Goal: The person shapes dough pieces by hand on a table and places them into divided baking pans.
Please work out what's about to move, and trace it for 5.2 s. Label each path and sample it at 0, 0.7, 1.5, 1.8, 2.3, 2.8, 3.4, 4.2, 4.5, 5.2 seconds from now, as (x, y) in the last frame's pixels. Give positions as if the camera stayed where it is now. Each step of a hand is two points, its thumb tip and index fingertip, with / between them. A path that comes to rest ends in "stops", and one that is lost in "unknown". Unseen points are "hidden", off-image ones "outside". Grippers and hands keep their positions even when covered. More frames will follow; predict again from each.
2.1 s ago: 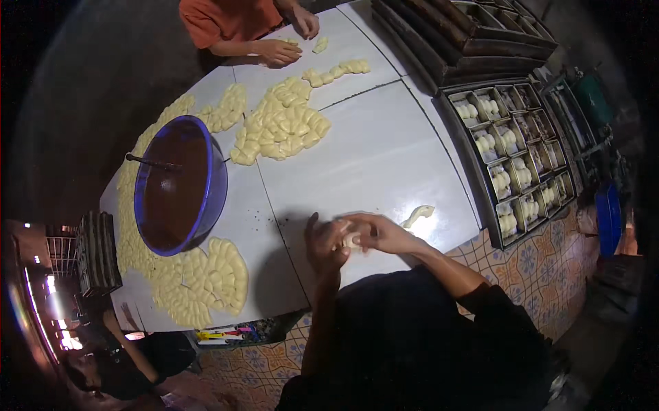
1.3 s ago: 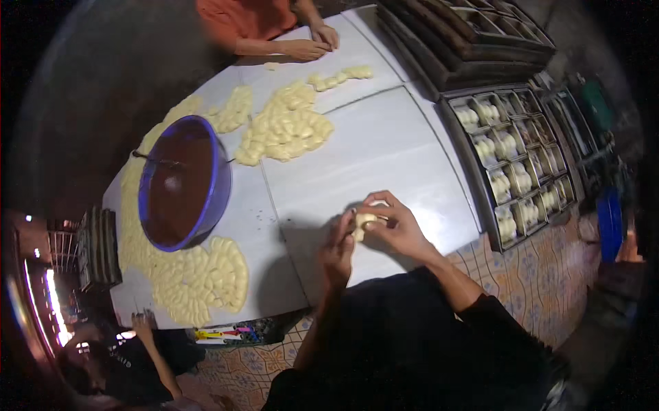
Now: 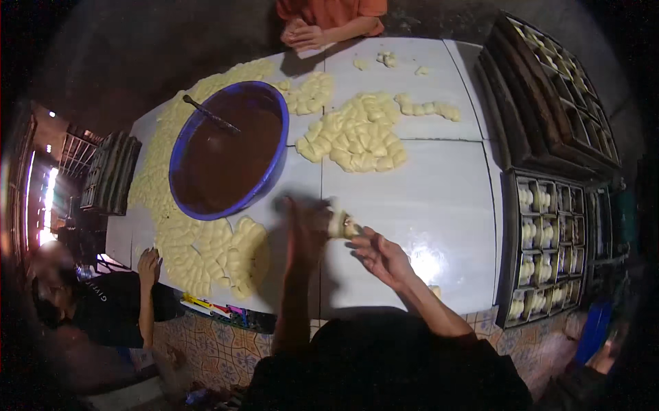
small dough piece: (342, 224) (394, 274) (398, 252) (398, 252) hidden hidden hidden hidden hidden (447, 233)
small dough piece: (435, 292) (435, 292) (435, 292) (426, 298) (392, 286) (258, 159) (359, 239) (392, 288) (397, 240) (474, 228)
small dough piece: hidden hidden (404, 264) (404, 264) (404, 264) (404, 264) (404, 264) (404, 264) (404, 264) (465, 244)
left hand: (285, 198)/(321, 197) (387, 269)/(387, 267) (359, 264)/(360, 255) (369, 272)/(369, 266) (386, 273)/(386, 264) (256, 150)/(263, 143) (326, 215)/(357, 218) (386, 279)/(379, 264) (371, 257)/(369, 245) (358, 241)/(360, 238)
right hand: (379, 238)/(368, 226) (392, 277)/(389, 263) (414, 260)/(404, 241) (426, 298)/(420, 288) (395, 264)/(385, 252) (380, 253)/(383, 216) (373, 243)/(364, 235) (392, 276)/(386, 264) (394, 250)/(384, 235) (460, 234)/(454, 220)

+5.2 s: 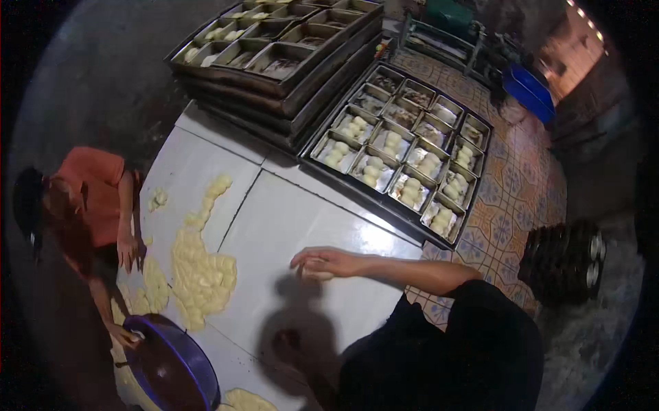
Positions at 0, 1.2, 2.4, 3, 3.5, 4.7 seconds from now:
clump of dough pieces: (210, 283) (210, 283) (262, 324) (308, 341) (307, 342) (278, 379)
small dough piece: hidden hidden hidden (360, 296) (349, 276) (297, 344)
left hand: (287, 329)/(288, 324) (257, 339)/(257, 334) (255, 337)/(250, 320) (350, 317)/(337, 299) (353, 311)/(338, 295) (269, 385)/(278, 346)
right hand: (318, 265)/(306, 258) (280, 290)/(272, 282) (265, 304)/(255, 294) (366, 298)/(353, 279) (360, 286)/(348, 272) (298, 370)/(271, 350)

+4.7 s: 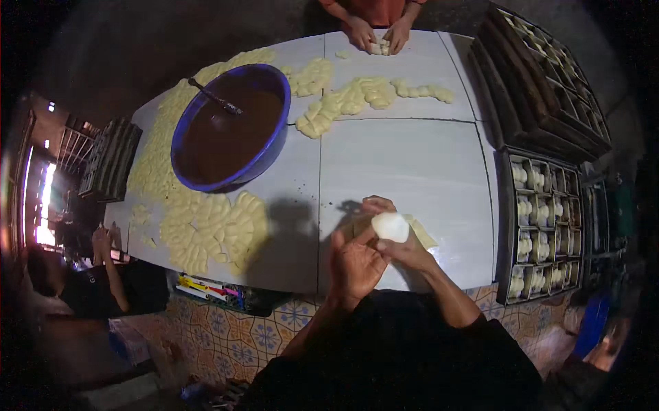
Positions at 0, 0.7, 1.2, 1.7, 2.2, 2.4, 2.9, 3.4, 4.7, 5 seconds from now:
clump of dough pieces: (362, 228) (362, 228) (362, 228) (362, 228) (404, 234) (394, 236) (402, 240) stops
small dough piece: (390, 227) (286, 149) (382, 223) (422, 249) (445, 223) stops
small dough piece: hidden hidden hidden hidden hidden (419, 246) (442, 240) (406, 216) (400, 234) (414, 247)
left hand: (336, 225)/(380, 211) (268, 129)/(289, 149) (385, 231)/(384, 224) (419, 250)/(416, 247) (399, 248)/(411, 229) (408, 253)/(422, 227) (431, 244)/(433, 222) (341, 206)/(384, 195) (392, 236)/(393, 228) (411, 245)/(408, 234)
right hand: (379, 243)/(370, 207) (374, 203)/(366, 191) (394, 232)/(392, 219) (428, 243)/(428, 225) (448, 241)/(458, 221) (421, 252)/(427, 243) (439, 239)/(444, 223) (387, 245)/(385, 193) (409, 230)/(407, 219) (417, 238)/(414, 223)

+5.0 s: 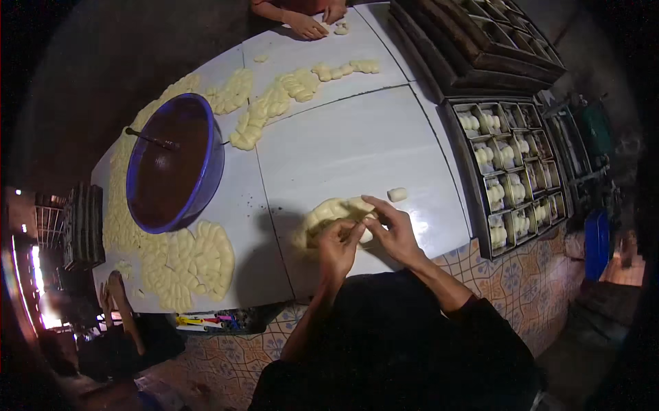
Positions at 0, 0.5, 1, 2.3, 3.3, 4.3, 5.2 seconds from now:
clump of dough pieces: (329, 221) (344, 218) (321, 228) (317, 230) (317, 230) (350, 218) (362, 220)
small dough piece: (397, 194) (397, 194) (397, 194) (397, 194) (397, 194) hidden (434, 211)
small dough piece: (367, 228) (395, 185) (395, 183) (395, 183) (395, 183) hidden (439, 202)
small dough piece: hidden hidden (376, 229) (204, 176) (351, 218) (395, 171) (432, 191)
left hand: (364, 227)/(359, 217) (340, 219)/(333, 199) (357, 227)/(360, 197) (182, 148)/(197, 156) (345, 230)/(344, 209) (344, 227)/(342, 208) (341, 226)/(343, 221)
right hand: (366, 219)/(360, 204) (402, 189)/(393, 172) (379, 233)/(383, 226) (328, 214)/(326, 174) (360, 224)/(355, 214) (397, 178)/(388, 168) (439, 184)/(432, 181)

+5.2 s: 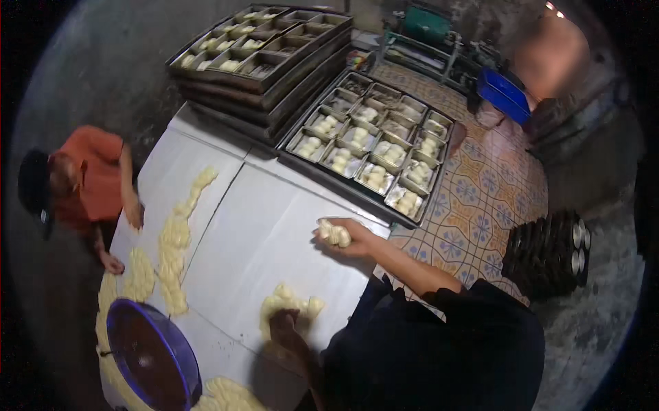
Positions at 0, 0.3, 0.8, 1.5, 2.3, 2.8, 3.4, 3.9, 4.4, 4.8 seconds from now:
clump of dough pieces: (287, 311) (287, 311) (287, 311) (277, 337) (272, 343) stops
small dough piece: hidden hidden hidden (286, 259) (285, 339) (166, 362) (240, 331) (289, 323) (329, 321) (302, 291)
left hand: (289, 312)/(288, 307) (297, 296)/(293, 289) (283, 323)/(276, 321) (300, 297)/(265, 298) (287, 327)/(280, 328) (158, 370)/(162, 358) (203, 356)/(229, 318) (289, 323)/(283, 316) (321, 321)/(292, 316) (302, 337)/(288, 331)
right hand: (325, 219)/(319, 221) (394, 117)/(393, 123) (368, 149)/(366, 138) (283, 256)/(273, 250) (266, 332)/(257, 323) (269, 351)/(232, 308) (248, 319)/(249, 324) (283, 314)/(272, 308) (324, 318)/(306, 313) (323, 292)/(309, 282)

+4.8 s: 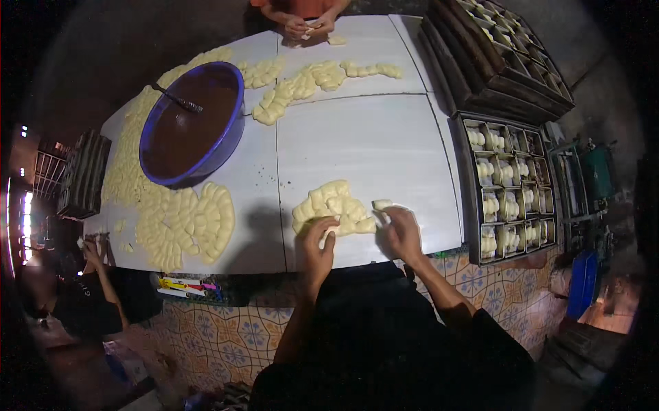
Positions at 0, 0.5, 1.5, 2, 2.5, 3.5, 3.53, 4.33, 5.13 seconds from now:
small dough piece: hidden (380, 223) (225, 148) (316, 178) (344, 213) (382, 193) (383, 194) (381, 193) hidden
small dough piece: hidden hidden hidden hidden hidden hidden hidden (363, 217) (386, 198)
left hand: (333, 233)/(332, 217) (362, 226)/(366, 208) (214, 120)/(227, 145) (288, 173)/(305, 174) (343, 206)/(343, 210) (343, 225)/(347, 205) (344, 225)/(347, 205) (359, 232)/(349, 193) (369, 221)/(364, 204)
right hand: (385, 224)/(386, 206) (381, 233)/(383, 222) (323, 190)/(320, 165) (325, 188)/(323, 178) (353, 213)/(348, 204) (393, 186)/(391, 178) (390, 188)/(387, 181) (376, 216)/(374, 196) (400, 190)/(401, 176)

